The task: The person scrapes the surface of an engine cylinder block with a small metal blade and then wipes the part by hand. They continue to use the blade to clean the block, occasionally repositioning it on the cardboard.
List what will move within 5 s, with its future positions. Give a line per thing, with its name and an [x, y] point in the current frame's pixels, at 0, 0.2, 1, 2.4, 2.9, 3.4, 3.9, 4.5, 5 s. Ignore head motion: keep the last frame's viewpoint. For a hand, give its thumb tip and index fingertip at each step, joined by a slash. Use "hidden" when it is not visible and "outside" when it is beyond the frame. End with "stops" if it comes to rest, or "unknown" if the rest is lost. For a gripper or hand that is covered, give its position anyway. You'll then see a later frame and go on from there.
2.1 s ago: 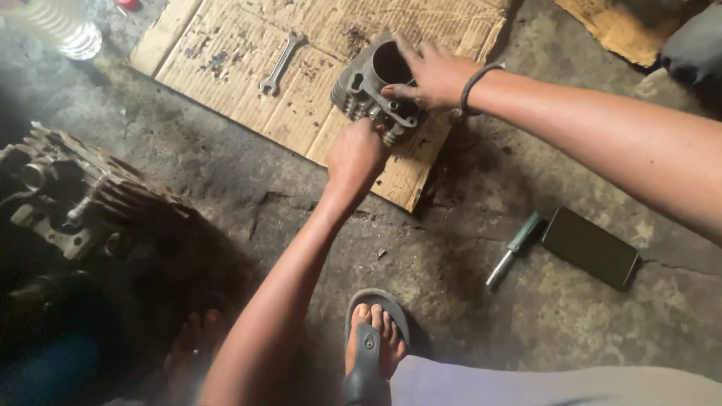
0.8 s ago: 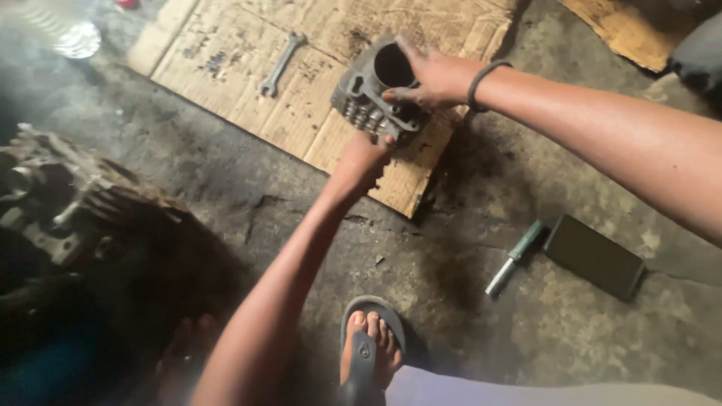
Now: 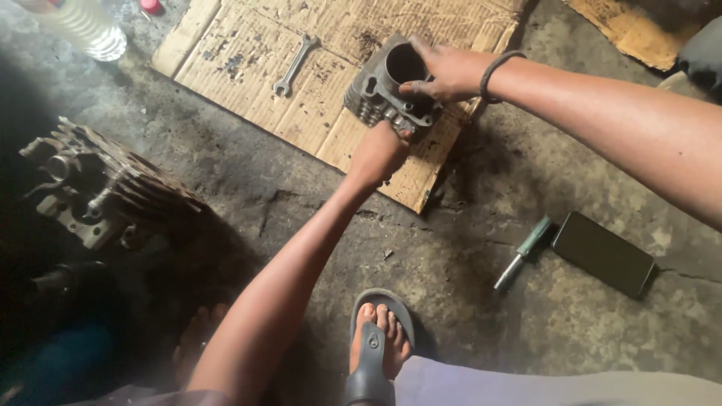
grey finned engine cylinder block: [393, 89] [392, 92] [386, 90] [389, 101] [396, 104] [393, 105] [392, 105] [403, 105] [404, 123]
small flat metal blade: [402, 131] [400, 126] hidden hidden [401, 167] [371, 115] [380, 125] [374, 149] [359, 117]
left hand: [405, 135]/[396, 149] [398, 141]/[394, 146] [398, 144]/[390, 156] [369, 151]/[365, 147] [391, 181]/[390, 179] [363, 126]/[362, 126] [379, 151]/[382, 144] [375, 153]/[372, 166] [358, 117]/[348, 144]
right hand: [400, 96]/[415, 33] [402, 97]/[414, 32] [399, 95]/[411, 35] [391, 90]/[426, 51] [386, 89]/[388, 32] [362, 78]/[367, 60] [364, 81]/[374, 59] [370, 67]/[408, 64] [426, 63]/[455, 95]

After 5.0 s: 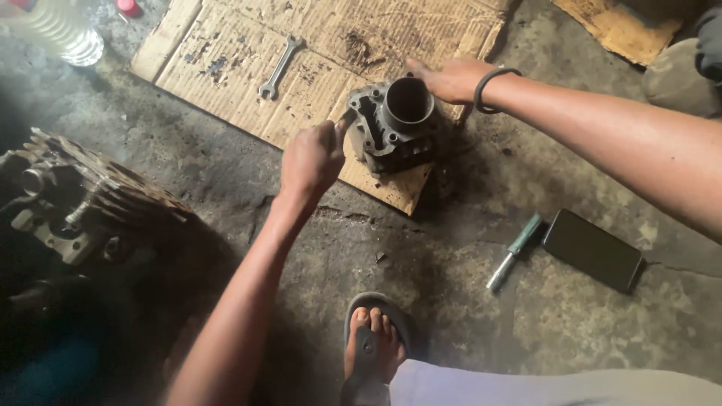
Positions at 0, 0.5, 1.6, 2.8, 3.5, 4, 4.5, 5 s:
grey finned engine cylinder block: [394, 124] [393, 125] [394, 122] [386, 126] [383, 128] [387, 130] [400, 113] [405, 112]
small flat metal blade: [345, 121] [353, 121] hidden [355, 167] [360, 185] [361, 174] [356, 149] [359, 135]
left hand: [344, 121]/[335, 150] [358, 138]/[351, 147] [357, 143]/[353, 152] [342, 177]/[346, 167] [367, 189]/[355, 203] [371, 181]/[356, 191] [368, 150]/[357, 163] [368, 141]/[354, 157]
right hand: [414, 61]/[446, 93] [417, 145]/[416, 70] [430, 148]/[417, 65] [425, 141]/[416, 66] [419, 144]/[376, 70] [424, 139]/[378, 79] [414, 143]/[403, 62] [410, 140]/[416, 52]

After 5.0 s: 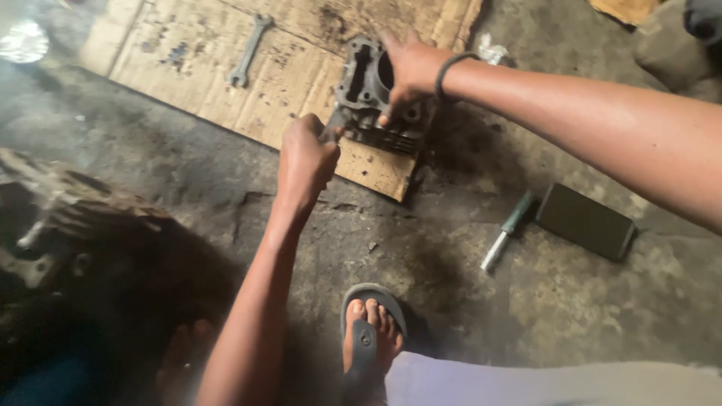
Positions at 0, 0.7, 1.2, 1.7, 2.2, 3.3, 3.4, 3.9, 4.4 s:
small flat metal blade: [334, 125] [352, 129] [318, 123] [319, 126] [326, 112] [336, 115] [339, 113] [332, 122] [346, 132]
left hand: [344, 130]/[330, 148] [346, 130]/[343, 133] [316, 136]/[315, 142] [320, 136]/[328, 148] [321, 116]/[328, 129] [326, 125]/[325, 134] [336, 122]/[333, 128] [332, 130]/[329, 135] [341, 134]/[330, 146]

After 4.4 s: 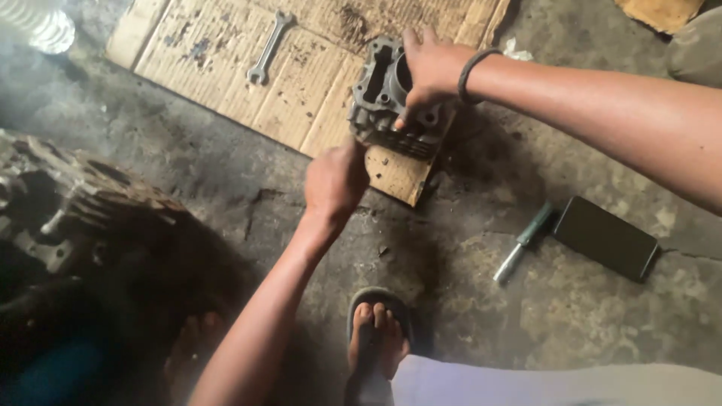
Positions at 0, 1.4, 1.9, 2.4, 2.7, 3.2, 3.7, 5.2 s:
small flat metal blade: [364, 140] [360, 141] [339, 141] [344, 149] [340, 151] [286, 132] [340, 138] [348, 137]
left hand: [359, 142]/[348, 153] [343, 156]/[349, 145] [354, 146]/[347, 146] [365, 130]/[359, 131] [364, 131]/[361, 133] [299, 152]/[301, 140] [318, 153]/[327, 138] [342, 157]/[341, 152]

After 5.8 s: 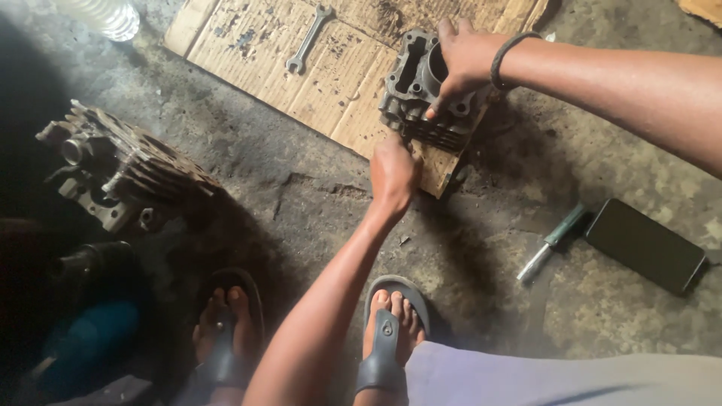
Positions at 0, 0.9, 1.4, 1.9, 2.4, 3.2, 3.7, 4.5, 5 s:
small flat metal blade: [402, 133] [382, 131] [396, 133] [381, 128] [382, 129] [401, 131] [390, 138] [396, 137] [376, 154]
left hand: [402, 146]/[402, 147] [379, 151]/[377, 148] [392, 154]/[389, 151] [378, 142]/[376, 142] [380, 151]/[380, 150] [404, 130]/[404, 144] [397, 137]/[395, 153] [400, 128]/[399, 147] [398, 133]/[392, 144]

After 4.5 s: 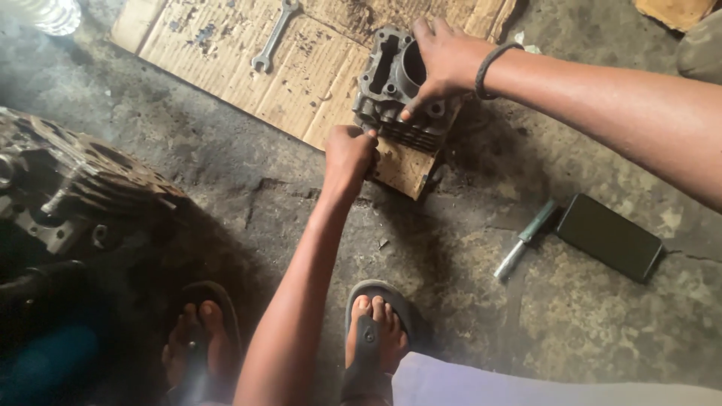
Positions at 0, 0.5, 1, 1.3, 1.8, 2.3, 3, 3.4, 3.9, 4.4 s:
small flat metal blade: [370, 139] [351, 156] [354, 141] [347, 144] [341, 144] [371, 135] [365, 129] [371, 116] [371, 134] [375, 134]
left hand: [374, 129]/[374, 149] [372, 134]/[366, 145] [369, 124]/[365, 125] [353, 115]/[353, 123] [348, 145]/[334, 143] [375, 134]/[372, 147] [373, 125]/[366, 146] [383, 113]/[378, 137] [375, 124]/[376, 143] [379, 124]/[379, 145]

